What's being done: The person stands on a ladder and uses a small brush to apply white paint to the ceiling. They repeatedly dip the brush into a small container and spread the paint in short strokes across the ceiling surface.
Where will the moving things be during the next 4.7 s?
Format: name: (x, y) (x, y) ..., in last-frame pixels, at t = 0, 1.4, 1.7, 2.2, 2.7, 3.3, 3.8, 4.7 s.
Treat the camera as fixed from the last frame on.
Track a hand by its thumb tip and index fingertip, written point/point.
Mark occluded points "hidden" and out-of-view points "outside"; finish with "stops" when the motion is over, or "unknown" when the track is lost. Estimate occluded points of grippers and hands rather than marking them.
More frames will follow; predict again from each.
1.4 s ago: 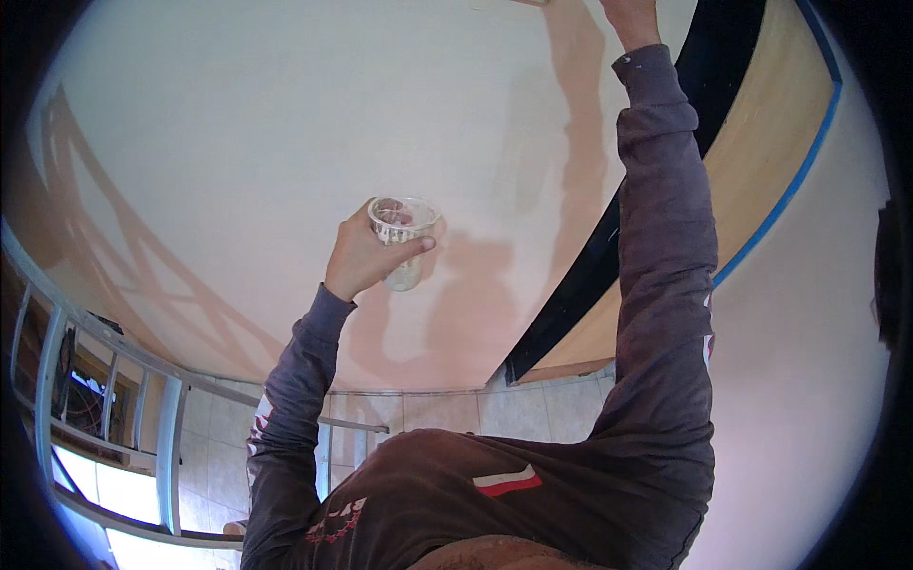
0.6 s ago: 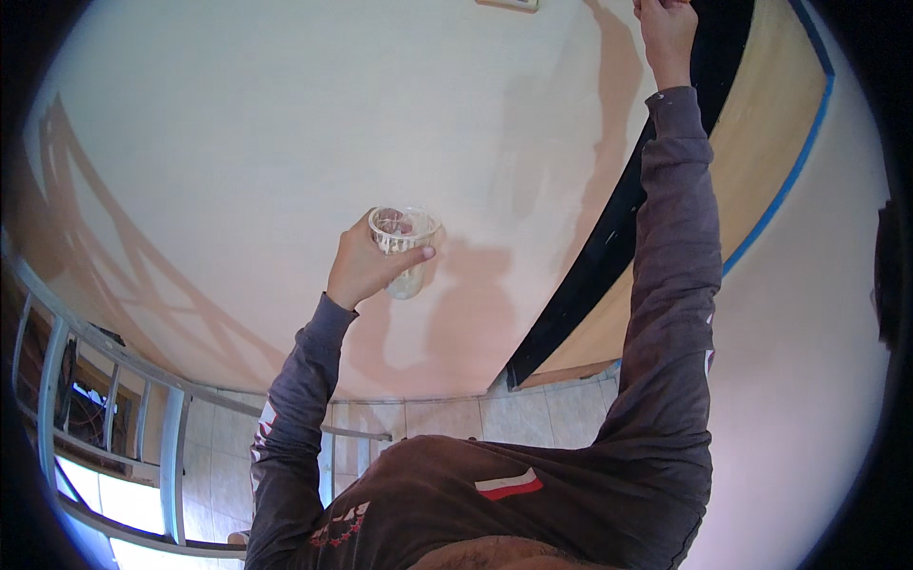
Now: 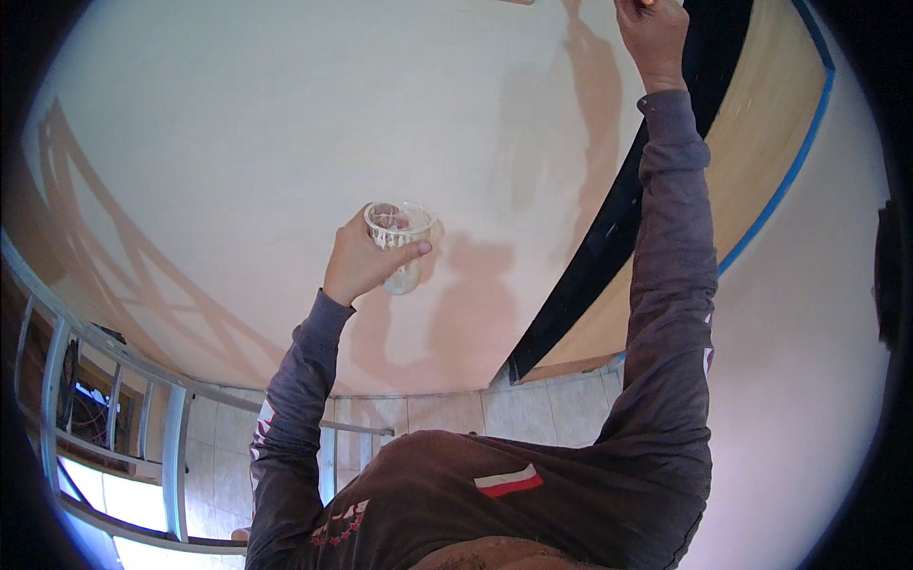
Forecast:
small paintbrush with orange handle: (646, 3) (575, 59) outside outside outside outside outside (550, 3)
right hand: outside (583, 72)/(572, 46) outside outside outside (520, 28)/(515, 3) outside (550, 18)/(556, 2)

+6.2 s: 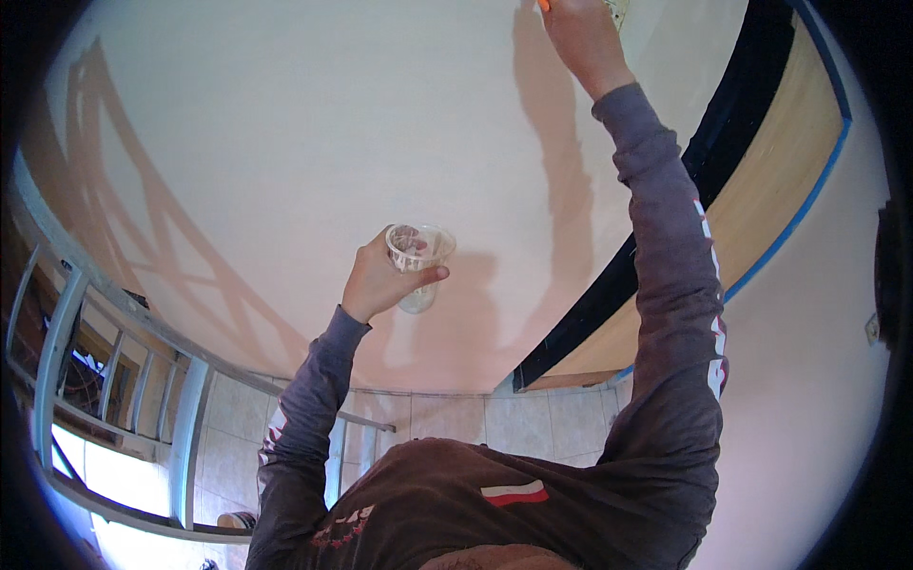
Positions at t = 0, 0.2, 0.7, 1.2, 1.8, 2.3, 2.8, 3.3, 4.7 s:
clear plastic paint cup: (418, 262) (417, 262) (416, 262) (415, 262) (415, 262) (415, 262) (409, 258) (404, 268) (388, 256)
small paintbrush with orange handle: (544, 4) (517, 38) (560, 52) (530, 11) (565, 43) (524, 106) (550, 94) (493, 219) (485, 227)
left hand: (438, 273)/(416, 240) (442, 271)/(414, 242) (441, 272)/(415, 242) (441, 273)/(414, 243) (440, 271)/(415, 242) (440, 272)/(414, 241) (431, 275)/(408, 236) (421, 290)/(401, 246) (406, 285)/(386, 234)
right hand: outside (525, 69)/(511, 41) (550, 56)/(549, 29) (532, 6)/outside (555, 51)/(545, 26) (529, 140)/(519, 113) (546, 84)/(548, 69) (501, 246)/(491, 223) (488, 233)/(485, 223)

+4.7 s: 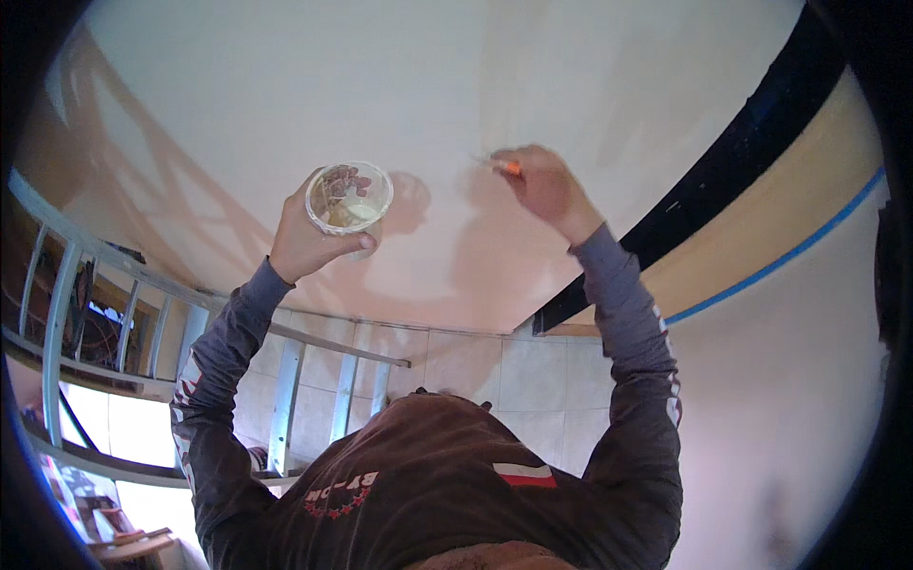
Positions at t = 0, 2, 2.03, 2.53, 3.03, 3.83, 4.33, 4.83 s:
clear plastic paint cup: (351, 202) (350, 220) (350, 219) (349, 220) (351, 220) (370, 237) (383, 255) (384, 256)
small paintbrush with orange handle: (496, 162) (530, 214) (525, 220) (662, 41) (576, 131) (414, 204) (389, 220) (394, 232)
left hand: (371, 241)/(351, 174) (357, 269)/(366, 198) (356, 269)/(366, 198) (354, 267)/(363, 200) (358, 268)/(367, 199) (378, 284)/(383, 208) (382, 302)/(394, 224) (382, 305)/(393, 226)
right hand: (500, 171)/(497, 158) (533, 237)/(531, 216) (532, 237)/(529, 217) (644, 47)/(638, 19) (583, 164)/(582, 134) (429, 191)/(428, 193) (383, 214)/(397, 213) (388, 225)/(400, 226)

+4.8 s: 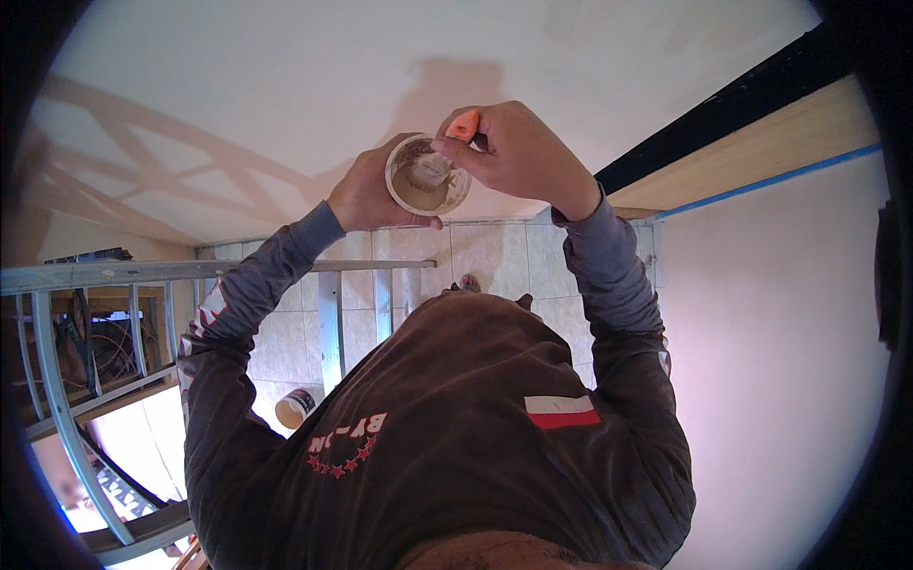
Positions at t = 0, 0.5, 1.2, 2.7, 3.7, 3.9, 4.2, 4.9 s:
clear plastic paint cup: (428, 175) (416, 162) (402, 158) (413, 150) (407, 145) (405, 146) (407, 142) (405, 136)
small paintbrush with orange handle: (447, 150) (500, 141) (515, 161) (506, 161) (510, 150) (507, 148) (520, 150) (526, 131)
left hand: (436, 230)/(431, 139) (434, 212)/(421, 134) (424, 201)/(412, 134) (431, 192)/(415, 127) (427, 183)/(414, 125) (426, 182)/(410, 122) (427, 178)/(409, 120) (425, 175)/(402, 117)
right hand: (440, 143)/(450, 141) (523, 125)/(512, 134) (547, 150)/(531, 159) (538, 157)/(523, 163) (542, 146)/(526, 152) (544, 143)/(527, 157) (545, 142)/(526, 146) (562, 128)/(540, 131)

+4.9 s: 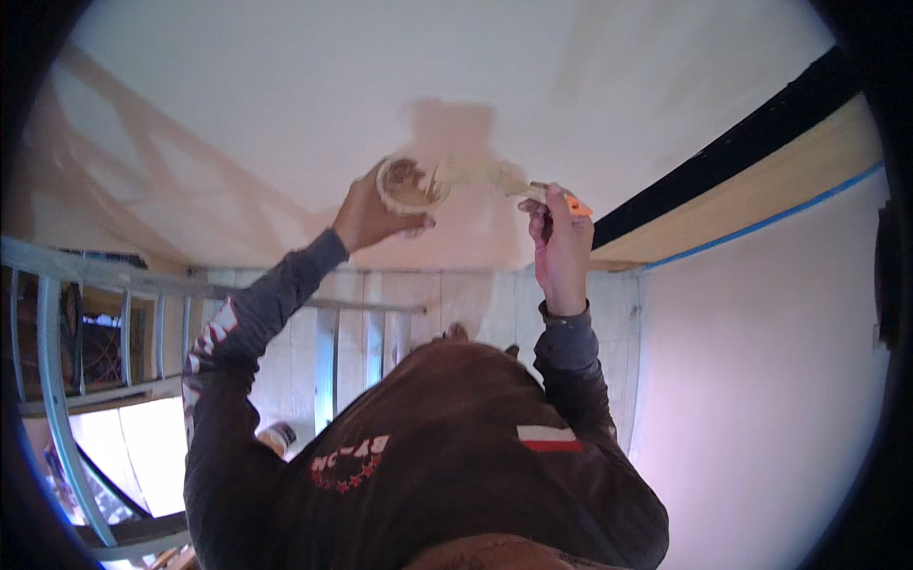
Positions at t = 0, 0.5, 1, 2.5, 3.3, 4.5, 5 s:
small paintbrush with orange handle: (524, 187) (621, 9) hidden outside (565, 20) (526, 92) hidden
right hand: (556, 185)/(536, 186) (650, 10)/(633, 5) unknown

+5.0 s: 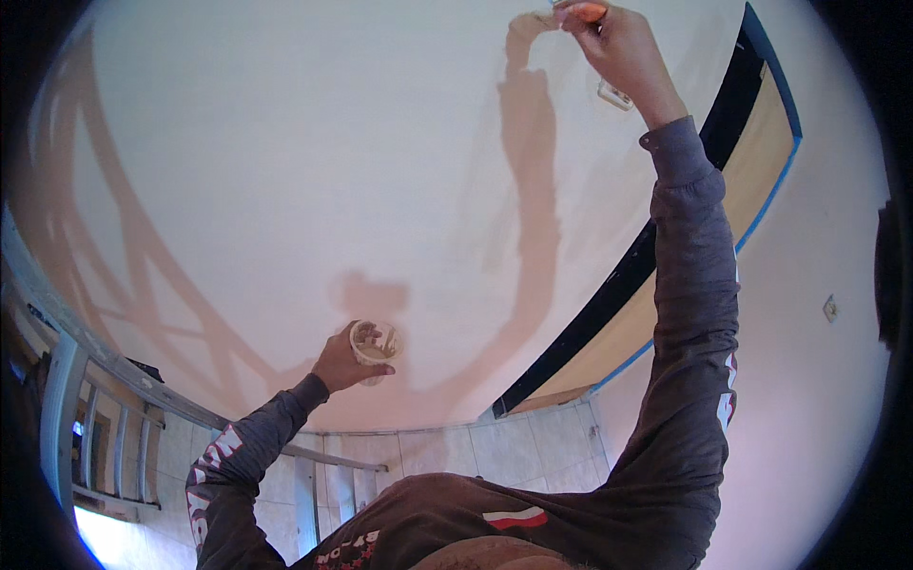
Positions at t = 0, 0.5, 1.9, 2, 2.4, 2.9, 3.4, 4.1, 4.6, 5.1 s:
small paintbrush with orange handle: (564, 16) (551, 49) outside outside (510, 117) (451, 309) (513, 253) (506, 304) (520, 288) (476, 355)
right hand: (567, 25)/(563, 14) (554, 76)/(552, 51) outside outside (514, 151)/(512, 122) (457, 331)/(454, 311) (513, 281)/(513, 260) (510, 314)/(507, 302) (522, 316)/(523, 293) (490, 360)/(484, 356)

